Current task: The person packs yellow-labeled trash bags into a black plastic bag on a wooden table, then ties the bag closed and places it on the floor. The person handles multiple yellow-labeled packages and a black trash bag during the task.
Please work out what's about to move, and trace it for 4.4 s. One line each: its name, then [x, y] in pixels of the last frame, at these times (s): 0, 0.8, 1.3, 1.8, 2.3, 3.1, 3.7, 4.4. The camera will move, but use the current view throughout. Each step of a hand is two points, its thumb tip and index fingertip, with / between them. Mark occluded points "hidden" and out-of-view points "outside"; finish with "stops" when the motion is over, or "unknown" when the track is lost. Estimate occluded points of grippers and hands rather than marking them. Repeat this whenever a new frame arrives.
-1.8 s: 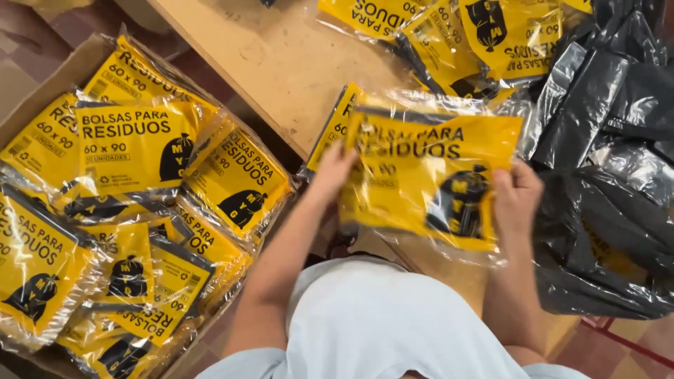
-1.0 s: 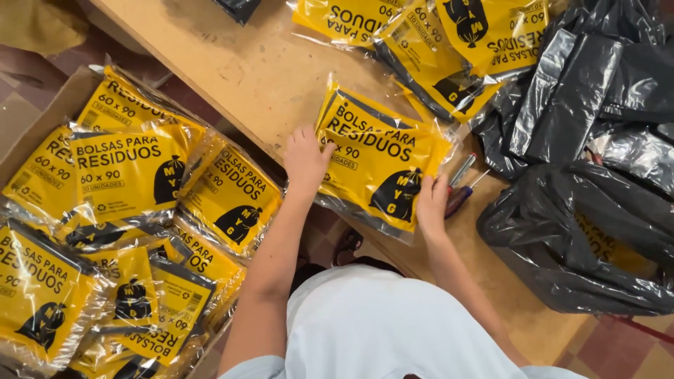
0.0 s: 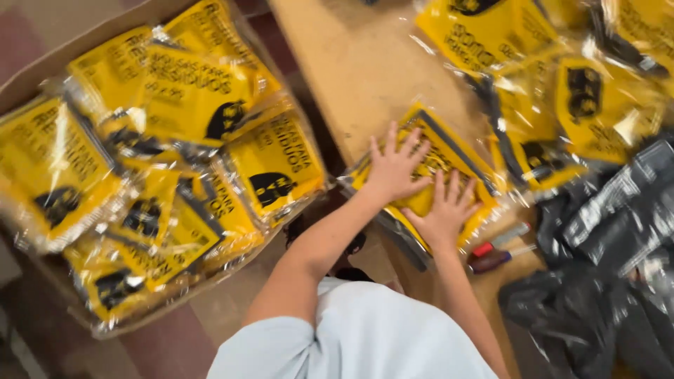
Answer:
yellow trash bag package: [55, 168] [24, 165] [93, 198] [156, 222] [172, 226] [211, 186] [437, 202] [403, 188]
yellow trash bag package: hidden hidden hidden hidden hidden [167, 224] [167, 224] [197, 222]
left hand: [430, 182]/[429, 144] [106, 207]/[78, 185] [170, 219]/[165, 216] [142, 234]/[132, 241] [157, 244]/[145, 245] [198, 224]/[187, 221] [392, 177]/[384, 145] [153, 226]/[123, 232]
right hand: [403, 212]/[436, 170] [282, 200]/[278, 191] [169, 220]/[189, 210] [198, 220]/[226, 215] [226, 223]/[229, 218] [239, 207]/[247, 198] [481, 233]/[488, 224] [404, 200]/[420, 193]

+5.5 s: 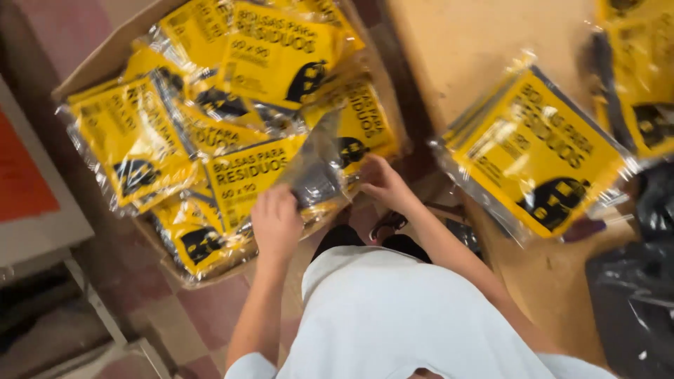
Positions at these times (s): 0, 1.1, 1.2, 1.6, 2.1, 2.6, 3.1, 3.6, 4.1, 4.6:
yellow trash bag package: [316, 168] [518, 155] [524, 147] [532, 148] [520, 160] stops
yellow trash bag package: [251, 181] [251, 181] [251, 181] [262, 179] [264, 185] [322, 202] [348, 176] [339, 174] [270, 185] [317, 160]
yellow trash bag package: [216, 132] [216, 132] [216, 132] [216, 132] [216, 132] [216, 132] [215, 149] [254, 175] hidden hidden
left hand: [289, 201]/[290, 202] [493, 109]/[477, 88] [490, 104]/[472, 87] [231, 178]/[207, 181] [217, 179]/[215, 178] [255, 215]/[252, 204] [248, 203]/[227, 189] [296, 189]/[303, 191] [242, 181]/[227, 186] [286, 197]/[283, 196]
right hand: [360, 186]/[365, 156] [553, 169]/[602, 171] [571, 172]/[609, 170] [566, 168]/[609, 158] [400, 152]/[397, 133] [332, 189]/[339, 168] [347, 166]/[348, 154] [339, 158]/[346, 144] [279, 172]/[288, 166] [336, 169]/[339, 152]

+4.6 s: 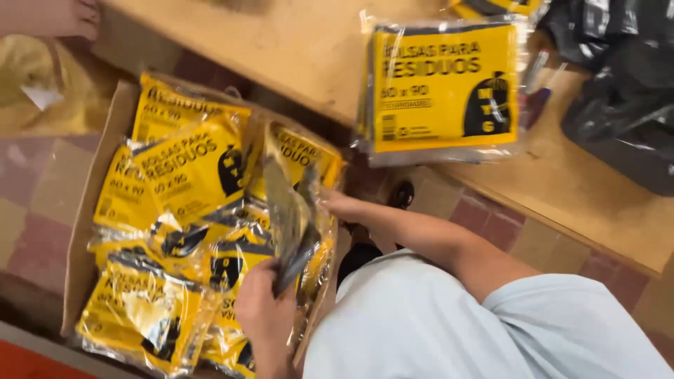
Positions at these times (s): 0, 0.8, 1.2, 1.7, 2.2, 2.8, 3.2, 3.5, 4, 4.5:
yellow trash bag package: [293, 216] [504, 70] [492, 73] [472, 77] [498, 64] [490, 85] [550, 146] [634, 184] outside outside
large black plastic bag: [627, 116] [627, 116] [627, 116] [627, 116] [627, 116] [627, 116] [627, 116] [627, 116] [627, 116] outside
left hand: [281, 276]/[277, 278] [411, 68]/[378, 72] [415, 57]/[379, 60] [407, 60]/[370, 62] [378, 73]/[346, 73] [444, 113]/[424, 141] [474, 167]/[457, 167] [488, 179]/[455, 177] outside outside
right hand: [312, 211]/[305, 195] [505, 88]/[526, 76] [505, 100]/[505, 87] [499, 101]/[514, 85] [537, 61]/[567, 27] [433, 53]/[442, 31] [466, 130]/[448, 127] [571, 166]/[544, 156] outside outside/[645, 182]

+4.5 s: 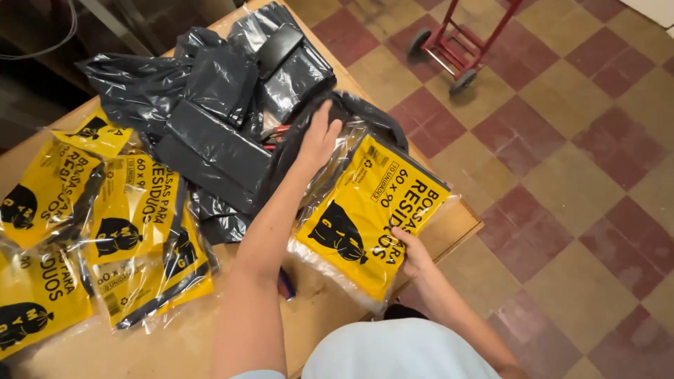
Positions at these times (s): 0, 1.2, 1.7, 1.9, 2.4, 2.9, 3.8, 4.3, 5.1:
yellow trash bag package: [371, 219] [331, 190] [321, 177] [330, 180] [330, 180] [330, 180] [330, 180] [372, 235] [374, 230]
large black plastic bag: [337, 142] [324, 184] [302, 178] [306, 189] [316, 192] [322, 184] [361, 239] [365, 238] [365, 232]
left hand: [336, 122]/[329, 101] [345, 277]/[335, 275] [402, 186]/[399, 188] [399, 199]/[392, 198] [351, 149]/[348, 131] [247, 147]/[244, 153] [299, 291]/[311, 300] [318, 312]/[339, 328] [422, 317]/[401, 330]
right hand: [389, 217]/[383, 221] [336, 196]/[350, 200] [346, 251]/[371, 251] [390, 232]/[399, 227] [390, 213]/[395, 218] [390, 200]/[404, 214] [395, 227]/[367, 226] [375, 273]/[331, 234] [371, 275]/[325, 230]

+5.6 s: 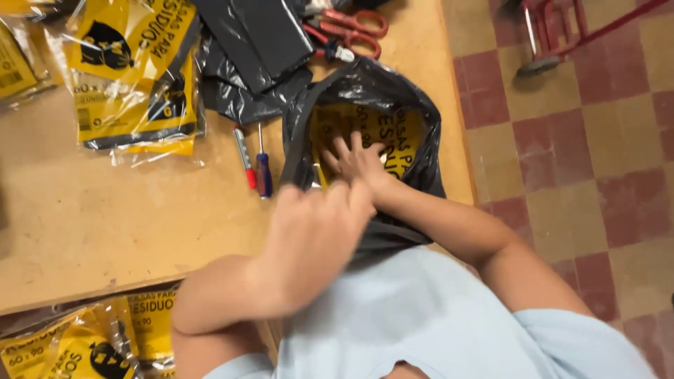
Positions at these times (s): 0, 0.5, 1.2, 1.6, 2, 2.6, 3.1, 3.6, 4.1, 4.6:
yellow trash bag package: [371, 147] [361, 156] [372, 167] [383, 193] [383, 193] hidden hidden hidden hidden hidden
large black plastic bag: [363, 158] [362, 152] [371, 177] [380, 181] [381, 176] [367, 171] [374, 168] [384, 170] [379, 171] [371, 175]
blue-handled screwdriver: [263, 166] [263, 166] [263, 166] [263, 166] [263, 166] [263, 166] [263, 166] [263, 166] [244, 174] [398, 80]
left hand: [359, 198]/[351, 206] [354, 63]/[351, 57] [357, 122]/[347, 114] [363, 157]/[361, 151] [351, 269]/[336, 243] [358, 172]/[357, 117] [367, 166]/[365, 148] [377, 162]/[379, 160] [365, 160]/[369, 156] [352, 169]/[367, 156]
right hand: [338, 178]/[324, 147] [355, 206]/[343, 156] [343, 183]/[338, 144] [423, 286]/[415, 241] [430, 225]/[434, 196] [386, 227]/[378, 144] [382, 161]/[374, 154] [260, 139]/[265, 141] [240, 175]/[240, 176] [392, 84]/[403, 42]

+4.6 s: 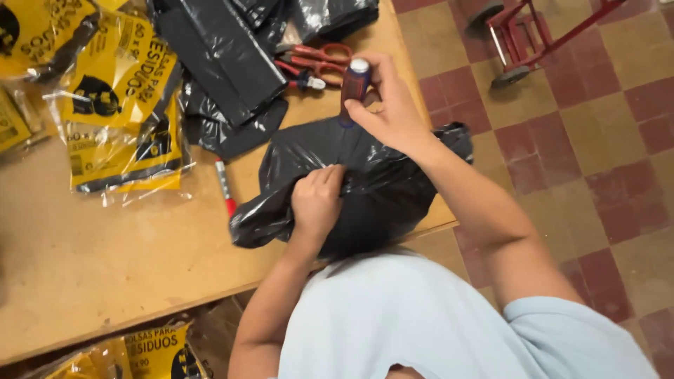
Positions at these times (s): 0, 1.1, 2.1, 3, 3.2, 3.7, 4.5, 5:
large black plastic bag: [348, 187] [346, 190] [341, 186] [344, 185] [342, 181] [341, 159] [347, 187] [340, 183]
blue-handled screwdriver: [353, 97] [382, 87] [314, 118] stops
left hand: [329, 184]/[342, 170] [334, 178]/[342, 166] [330, 174]/[341, 162] [318, 182]/[316, 190] [329, 180]/[321, 192] [331, 176]/[316, 191] [314, 190]/[309, 182] [323, 197]/[320, 168]
right hand: [349, 101]/[353, 65] [368, 99]/[366, 63] [414, 151]/[407, 148] [367, 161]/[364, 166] [361, 169]/[369, 175] [362, 159]/[370, 169] [369, 169]/[367, 162] [365, 170]/[359, 160]

